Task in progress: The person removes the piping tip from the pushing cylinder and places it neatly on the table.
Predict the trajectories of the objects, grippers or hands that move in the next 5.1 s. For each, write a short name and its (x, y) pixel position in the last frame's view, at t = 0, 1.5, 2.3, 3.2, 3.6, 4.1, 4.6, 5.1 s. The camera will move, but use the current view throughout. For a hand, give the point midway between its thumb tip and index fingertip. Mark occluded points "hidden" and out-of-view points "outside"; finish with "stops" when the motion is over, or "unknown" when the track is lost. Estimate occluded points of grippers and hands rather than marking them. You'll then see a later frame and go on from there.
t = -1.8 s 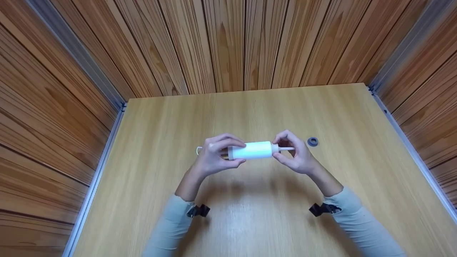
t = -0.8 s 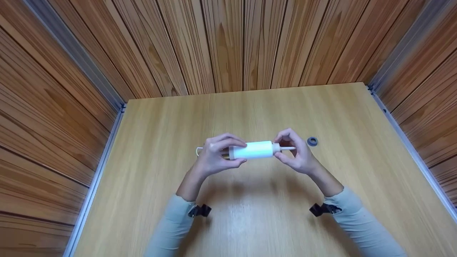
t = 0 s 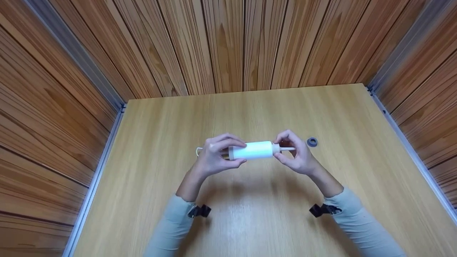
white piping cylinder with beige plunger: (247, 151) (248, 150) (247, 151) (247, 150) (246, 150) (244, 151) (236, 157) (231, 161)
left hand: (249, 154) (249, 154) (248, 154) (248, 154) (248, 154) (246, 154) (237, 160) (232, 164)

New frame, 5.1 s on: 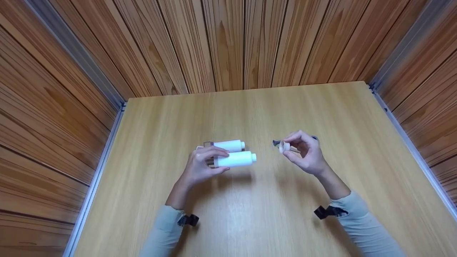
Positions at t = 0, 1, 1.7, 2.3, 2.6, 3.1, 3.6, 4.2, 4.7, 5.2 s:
white piping cylinder with beige plunger: (231, 159) (225, 169) (225, 170) (225, 171) (225, 171) (226, 163) stops
long beige piping tip: (293, 150) (291, 151) (290, 152) (290, 152) (290, 152) (287, 148) (285, 148) (278, 151) (272, 153) (267, 154)
beige screw ring: (286, 146) (283, 148) (282, 148) (282, 149) (282, 148) (279, 146) (277, 145) (271, 148) (265, 150) (260, 151)
left hand: (232, 162) (227, 167) (227, 170) (227, 170) (227, 170) (224, 165) (223, 161) (229, 154) (241, 151) (252, 152)
right hand: (287, 148) (285, 149) (284, 150) (284, 150) (284, 150) (282, 148) (280, 147) (273, 150) (268, 151) (263, 152)

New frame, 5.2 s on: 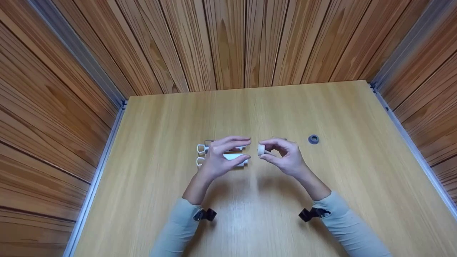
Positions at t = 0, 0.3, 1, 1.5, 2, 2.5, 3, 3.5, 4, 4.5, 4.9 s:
long beige piping tip: (268, 152) (265, 152) (264, 152) (258, 148) (258, 148) (259, 149) (259, 148) (257, 145) (261, 147) (262, 149) (255, 149)
beige screw ring: (261, 149) (258, 150) (257, 150) (251, 146) (252, 147) (254, 149) (254, 148) (251, 145) (256, 147) (258, 149) (260, 148)

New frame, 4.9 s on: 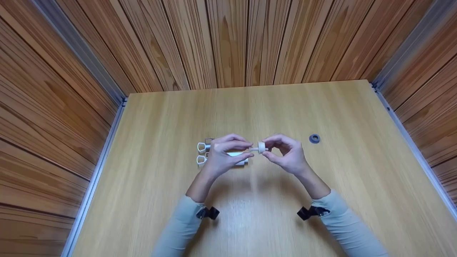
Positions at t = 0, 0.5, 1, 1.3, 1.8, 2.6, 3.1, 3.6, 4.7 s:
long beige piping tip: (256, 148) (256, 149) (259, 150) (268, 151) (285, 154) (291, 151) (286, 155) stops
beige screw ring: (261, 147) (266, 147) (280, 143) (289, 144) (308, 146) (320, 147) (318, 151) (318, 154) (320, 154)
left hand: (255, 151) (254, 151) (257, 151) (265, 154) (282, 156) (290, 152) (286, 156) stops
right hand: (267, 149) (272, 149) (286, 146) (295, 147) (313, 148) (327, 149) (324, 153) stops

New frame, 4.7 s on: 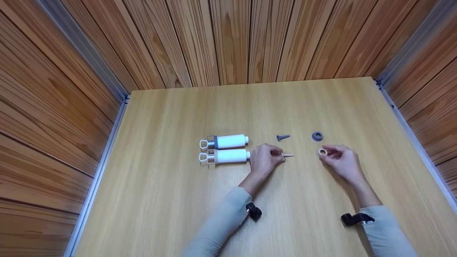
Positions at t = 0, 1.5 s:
left hand: (287, 155) (279, 146)
right hand: (325, 152) (328, 139)

